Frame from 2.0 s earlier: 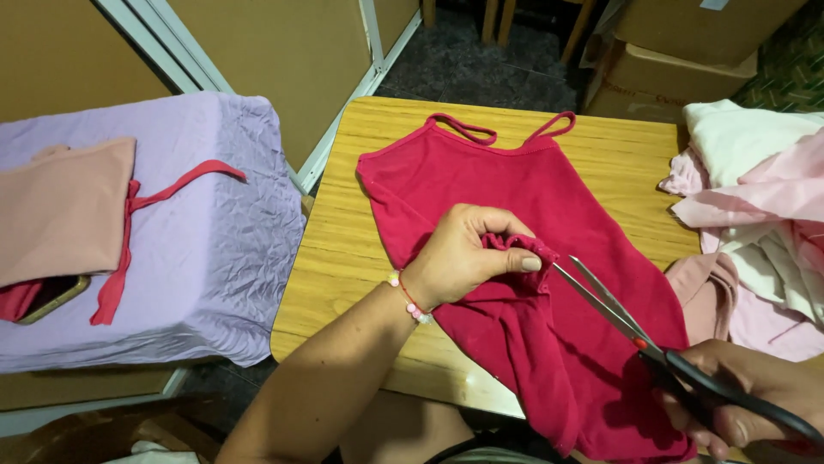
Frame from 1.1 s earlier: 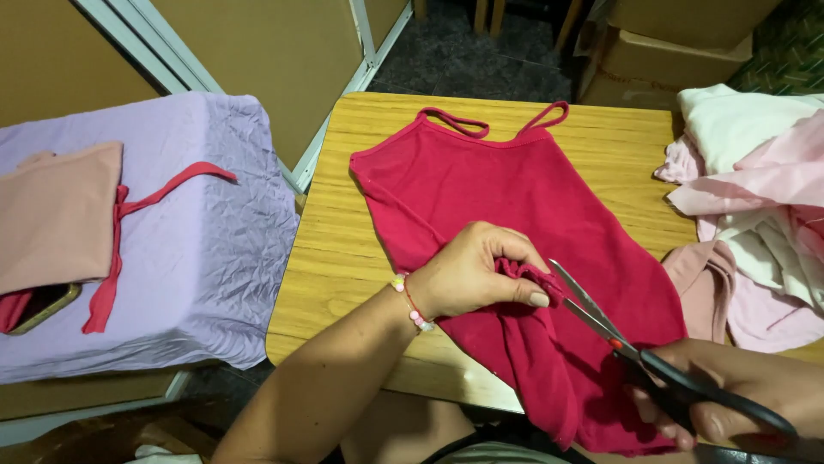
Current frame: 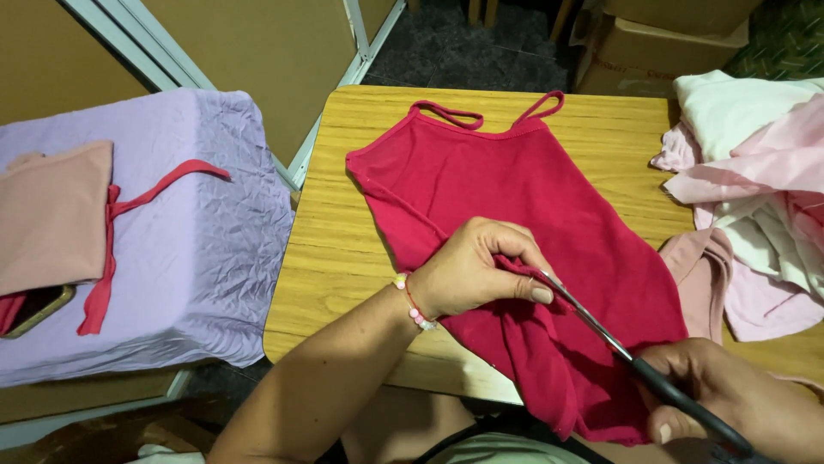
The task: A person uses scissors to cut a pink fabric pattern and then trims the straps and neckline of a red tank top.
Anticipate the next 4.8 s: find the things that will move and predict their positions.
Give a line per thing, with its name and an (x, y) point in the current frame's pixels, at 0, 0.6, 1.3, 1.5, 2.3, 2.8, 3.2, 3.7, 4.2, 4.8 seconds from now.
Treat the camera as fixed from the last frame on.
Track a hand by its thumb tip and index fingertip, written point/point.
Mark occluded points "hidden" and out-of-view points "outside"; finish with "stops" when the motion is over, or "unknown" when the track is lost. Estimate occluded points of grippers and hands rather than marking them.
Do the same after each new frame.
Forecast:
black-handled scissors: (631, 361) (626, 360) (619, 357) (618, 355) (615, 355) (679, 380) (713, 160) (696, 119) (656, 181) (643, 209)
red tank top: (528, 268) (530, 268) (532, 269) (528, 269) (529, 269) (534, 271) (553, 276) (552, 270) (549, 266) (544, 273)
left hand: (554, 302)/(557, 286) (558, 308)/(562, 291) (566, 321)/(572, 308) (565, 321)/(568, 310) (563, 325)/(569, 310) (558, 312)/(563, 295) (577, 244)/(573, 236) (561, 205)/(541, 215) (541, 231)/(547, 227) (565, 244)/(558, 242)
right hand: (638, 429)/(667, 418) (681, 453)/(646, 421) (665, 444)/(661, 425) (649, 430)/(673, 427) (654, 427)/(672, 427) (742, 438)/(744, 425) (637, 264)/(633, 220) (595, 214)/(616, 194) (575, 239)/(593, 230) (564, 255)/(578, 245)

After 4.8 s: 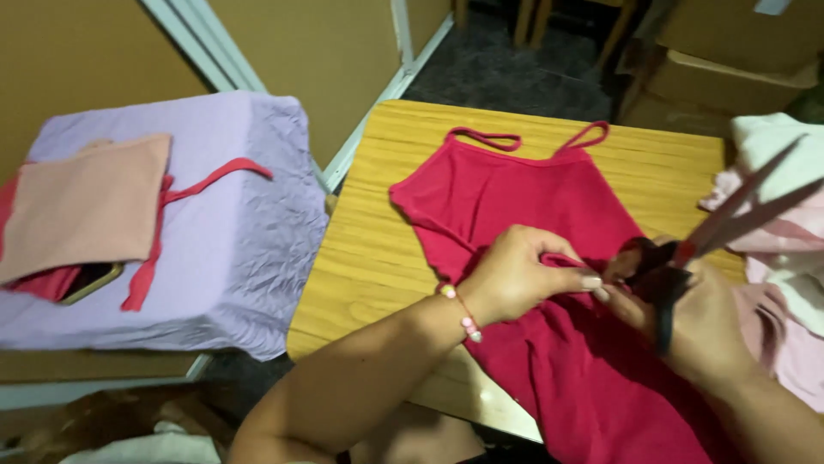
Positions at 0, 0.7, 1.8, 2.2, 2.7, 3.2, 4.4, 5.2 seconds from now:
black-handled scissors: (686, 253) (685, 243) (642, 306) (657, 314) (660, 318) (645, 311) (713, 333) (695, 331)
left hand: (598, 279)/(591, 276) (601, 288)/(596, 283) (597, 288)/(604, 281) (589, 293)/(606, 280) (595, 300)/(604, 285) (594, 300)/(601, 290) (568, 263)/(572, 265) (598, 298)/(599, 286)
right hand: (595, 290)/(612, 282) (599, 285)/(609, 283) (647, 362)/(701, 342) (666, 360)/(720, 349) (664, 366)/(698, 338) (651, 362)/(705, 342) (717, 379)/(790, 381) (706, 371)/(780, 378)

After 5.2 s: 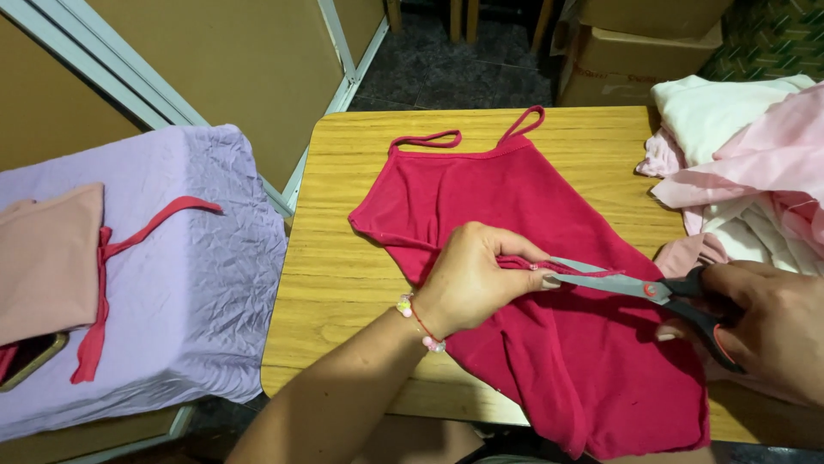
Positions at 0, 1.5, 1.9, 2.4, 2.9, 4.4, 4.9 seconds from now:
black-handled scissors: (650, 290) (638, 291) (629, 292) (639, 287) (623, 288) (664, 295) (654, 298)
left hand: (555, 277)/(554, 265) (559, 284)/(560, 274) (566, 288)/(566, 278) (563, 283)/(561, 271) (561, 290)/(563, 274) (557, 283)/(559, 277) (569, 287)/(570, 274)
right hand: (666, 325)/(728, 319) (651, 336)/(692, 317) (641, 342)/(691, 310) (650, 330)/(687, 308) (641, 331)/(680, 306) (675, 338)/(736, 326) (664, 339)/(708, 315)

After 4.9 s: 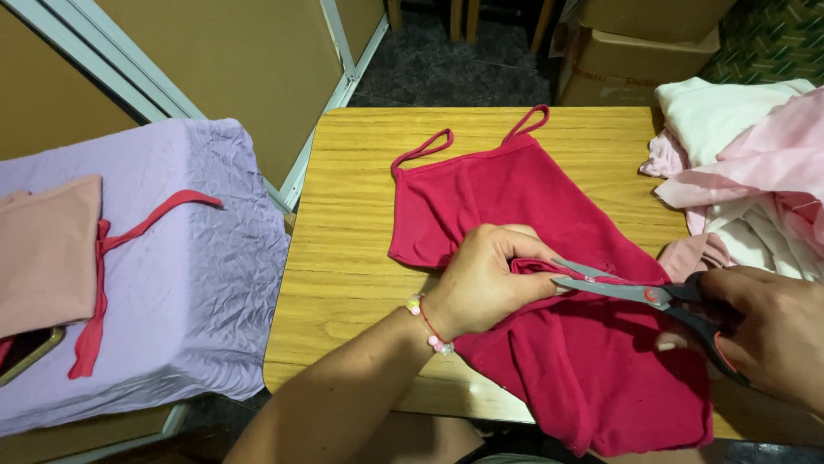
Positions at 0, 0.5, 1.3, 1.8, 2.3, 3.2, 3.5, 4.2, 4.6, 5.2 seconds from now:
black-handled scissors: (653, 296) (643, 291) (647, 289) (668, 300) (665, 299) (655, 296) (643, 292) (647, 294) (636, 295) (667, 297)
left hand: (571, 284)/(572, 271) (570, 282)/(574, 267) (561, 290)/(564, 271) (524, 271)/(517, 262) (563, 281)/(561, 277) (577, 286)/(581, 272) (579, 290)/(583, 270) (573, 286)/(580, 273) (585, 292)/(587, 277) (546, 253)/(545, 268)
right hand: (663, 338)/(706, 314) (654, 339)/(692, 317) (663, 327)/(700, 310) (680, 341)/(737, 327) (673, 336)/(737, 330) (664, 348)/(717, 322) (650, 347)/(713, 321) (655, 348)/(688, 318) (647, 347)/(704, 318) (673, 345)/(727, 327)

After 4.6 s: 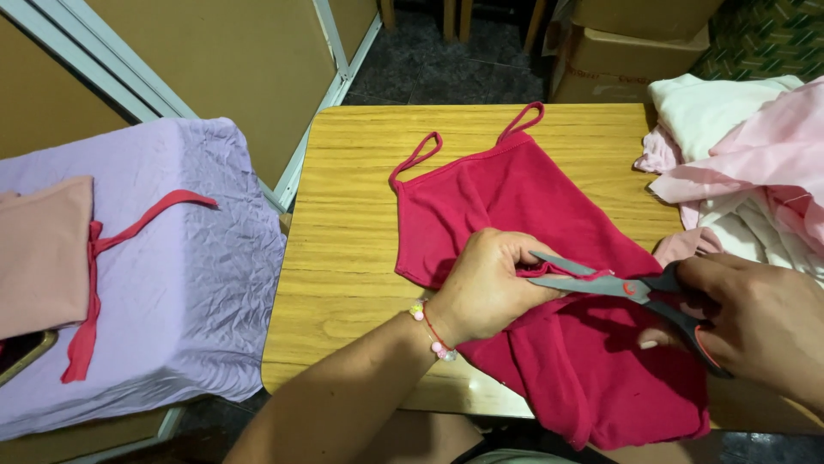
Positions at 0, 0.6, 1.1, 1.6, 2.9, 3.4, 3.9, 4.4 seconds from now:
black-handled scissors: (631, 290) (661, 292) (659, 294) (649, 281) (635, 276) (636, 278) (633, 282) (671, 289)
red tank top: (559, 302) (553, 285) (558, 282) (552, 283) (559, 285) (559, 289) (559, 293) (560, 286)
left hand: (581, 287)/(583, 272) (543, 249)/(541, 264) (554, 295)/(551, 287) (533, 245)/(529, 248) (565, 273)/(573, 257) (564, 275)/(572, 266) (572, 281)/(572, 270) (538, 275)/(534, 279)
right hand: (642, 342)/(698, 312) (668, 340)/(720, 320) (667, 333)/(737, 323) (657, 320)/(720, 307) (642, 329)/(703, 306) (646, 330)/(701, 307) (649, 324)/(698, 310) (684, 323)/(736, 315)

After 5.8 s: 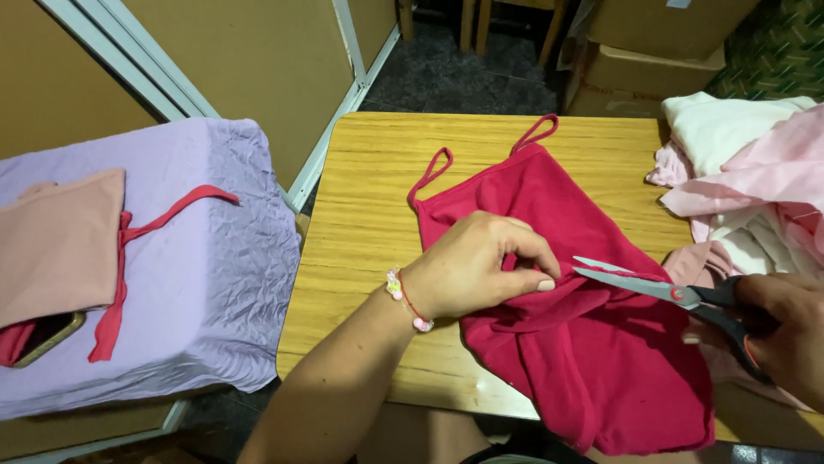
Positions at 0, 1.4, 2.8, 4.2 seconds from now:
black-handled scissors: (680, 295) (626, 229) (639, 212) (621, 245)
red tank top: (569, 291) (543, 263) (558, 261) (556, 270)
left hand: (544, 282)/(554, 280) (484, 202)/(486, 205) (500, 244)/(496, 225) (521, 235)/(528, 227)
right hand: (687, 332)/(739, 326) (682, 258)/(669, 235) (647, 240)/(662, 231) (651, 257)/(677, 246)

